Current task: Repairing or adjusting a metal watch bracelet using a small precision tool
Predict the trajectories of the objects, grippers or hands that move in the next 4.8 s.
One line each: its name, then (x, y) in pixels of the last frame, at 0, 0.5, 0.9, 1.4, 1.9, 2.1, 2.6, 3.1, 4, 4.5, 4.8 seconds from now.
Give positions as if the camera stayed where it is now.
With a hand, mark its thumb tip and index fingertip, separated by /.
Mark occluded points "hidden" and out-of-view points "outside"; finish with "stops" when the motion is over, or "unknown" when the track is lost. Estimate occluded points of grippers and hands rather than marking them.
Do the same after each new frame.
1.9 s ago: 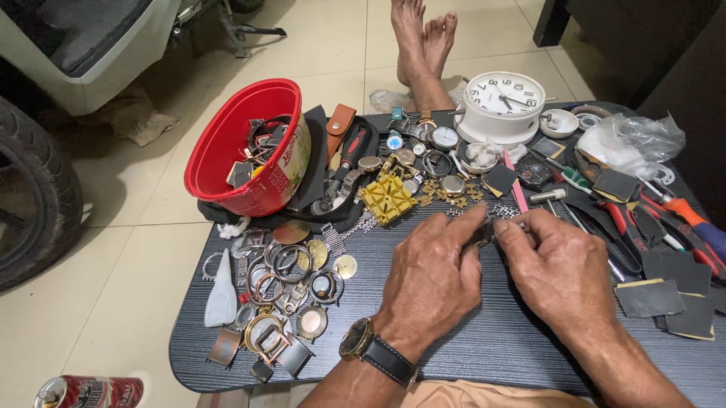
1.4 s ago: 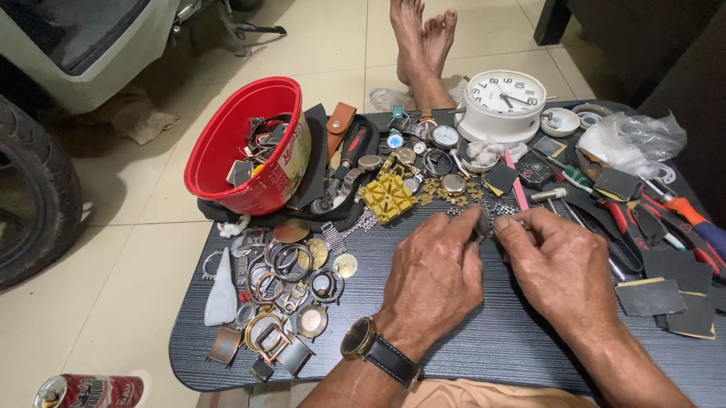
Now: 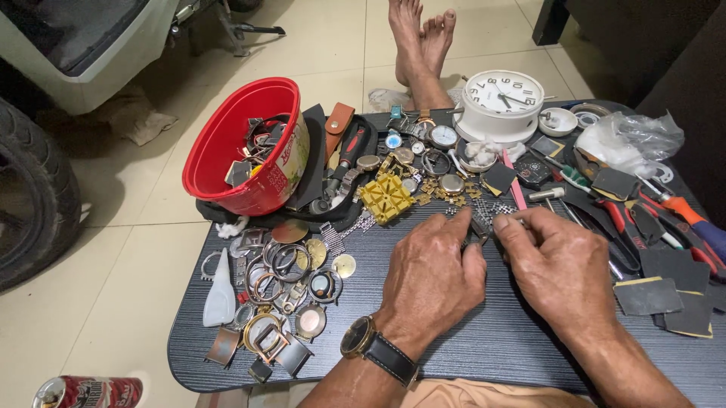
thin metal precision tool: (517, 220) (514, 215) (519, 222) (514, 228) (515, 223) (520, 218) (519, 224) (516, 225) (508, 228) stops
left hand: (472, 251)/(466, 213) (470, 250)/(466, 213) (470, 250)/(471, 212) (470, 251)/(472, 214) (470, 248)/(472, 211) (471, 249)/(471, 211) (468, 255)/(470, 212) (469, 253)/(468, 212) (473, 240)/(470, 220) (468, 236)/(469, 229) (463, 238)/(464, 224)
right hand: (504, 223)/(506, 231) (504, 221)/(503, 224) (507, 225)/(512, 235) (500, 231)/(506, 242) (501, 226)/(507, 235) (508, 221)/(511, 230) (504, 227)/(508, 236) (501, 230)/(508, 242) (495, 232)/(500, 244) stops

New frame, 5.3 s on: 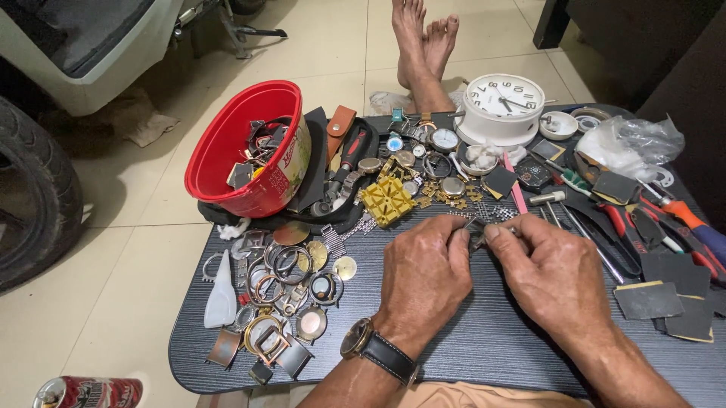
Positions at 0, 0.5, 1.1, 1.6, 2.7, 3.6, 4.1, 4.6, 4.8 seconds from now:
left hand: (461, 237)/(462, 226) (461, 236)/(463, 228) (460, 238)/(461, 230) (459, 249)/(456, 241) (461, 240)/(458, 239) stops

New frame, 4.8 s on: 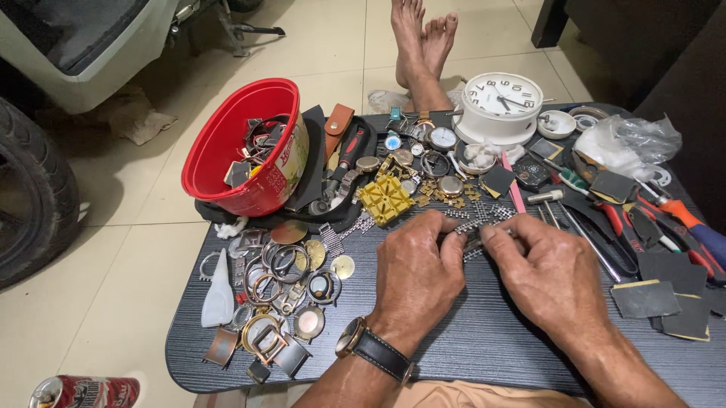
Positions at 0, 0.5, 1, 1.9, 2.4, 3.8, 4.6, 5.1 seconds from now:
metal bracelet watch: (470, 233) (469, 233) (465, 226) (467, 224) (467, 225) (466, 223) stops
thin metal precision tool: (505, 231) (510, 224) (505, 220) (507, 216) (503, 217) (497, 221) (490, 221) (488, 222)
left hand: (454, 239)/(453, 234) (453, 237)/(452, 234) (449, 224)/(446, 224) (448, 224)/(446, 219) (450, 222)/(445, 219) (451, 224)/(447, 221) (448, 222)/(453, 216) (448, 223)/(453, 218)
right hand: (490, 237)/(495, 250) (498, 229)/(504, 239) (489, 224)/(493, 233) (493, 218)/(497, 222) (489, 221)/(492, 230) (483, 228)/(487, 235) (478, 228)/(477, 236) (476, 230)/(475, 237)

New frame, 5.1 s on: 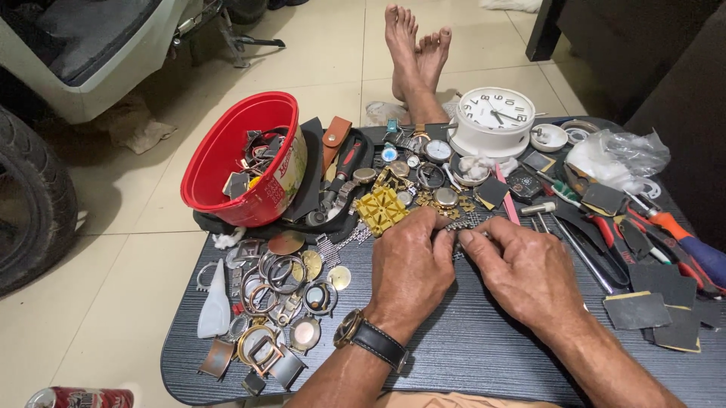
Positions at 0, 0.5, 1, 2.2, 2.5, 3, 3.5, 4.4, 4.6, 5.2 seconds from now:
thin metal precision tool: (483, 233) (490, 234) (489, 235) (493, 230) (489, 231) (487, 232) (493, 229) stops
left hand: (444, 235)/(449, 230) (447, 236)/(445, 232) (446, 237)/(451, 231) (449, 235)/(447, 231) (450, 235)/(448, 231) (451, 235)/(449, 232) (449, 233)/(448, 231) (445, 248)/(451, 225) stops
right hand: (471, 241)/(471, 248) (476, 240)/(481, 249) (476, 242)/(474, 247) (478, 237)/(484, 250) (473, 239)/(477, 250) (471, 240)/(477, 251) (479, 236)/(482, 243) stops

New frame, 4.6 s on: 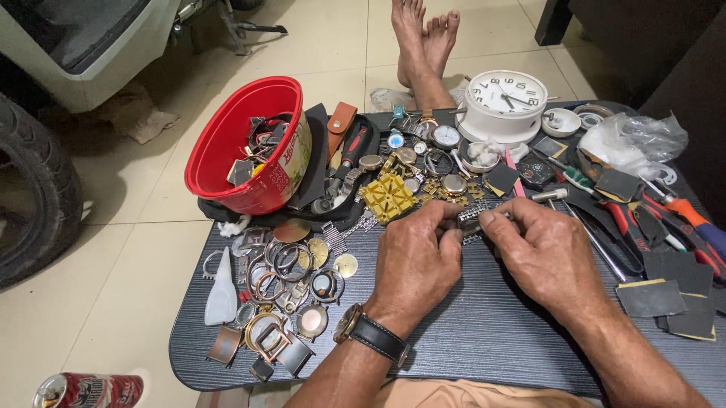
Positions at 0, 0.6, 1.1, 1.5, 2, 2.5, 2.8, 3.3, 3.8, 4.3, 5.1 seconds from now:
left hand: (452, 237)/(458, 213) (451, 238)/(458, 214) (453, 236)/(459, 213) (454, 236)/(461, 212) (448, 240)/(469, 184) (456, 240)/(466, 200) (457, 239)/(467, 199) (457, 238)/(463, 198) (458, 239)/(465, 199) (459, 239)/(462, 200) (457, 239)/(468, 197)

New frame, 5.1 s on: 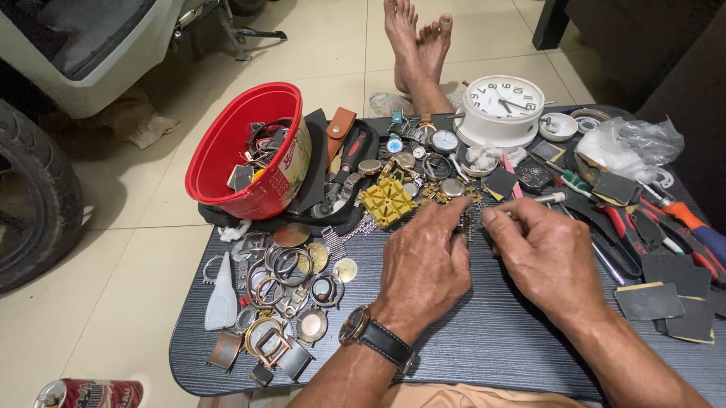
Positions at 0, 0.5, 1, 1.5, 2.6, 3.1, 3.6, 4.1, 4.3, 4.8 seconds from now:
thin metal precision tool: (506, 213) (500, 213) (502, 213) (505, 210) (505, 207) (504, 209) (505, 207) (500, 218) (524, 206) (506, 211)
right hand: (492, 218)/(493, 223) (488, 218)/(488, 219) (489, 221)/(493, 220) (490, 215)/(490, 219) (489, 213)/(493, 225) (490, 214)/(494, 220) (491, 214)/(494, 221) (485, 225)/(490, 233) (506, 208)/(504, 215) (492, 218)/(491, 222)

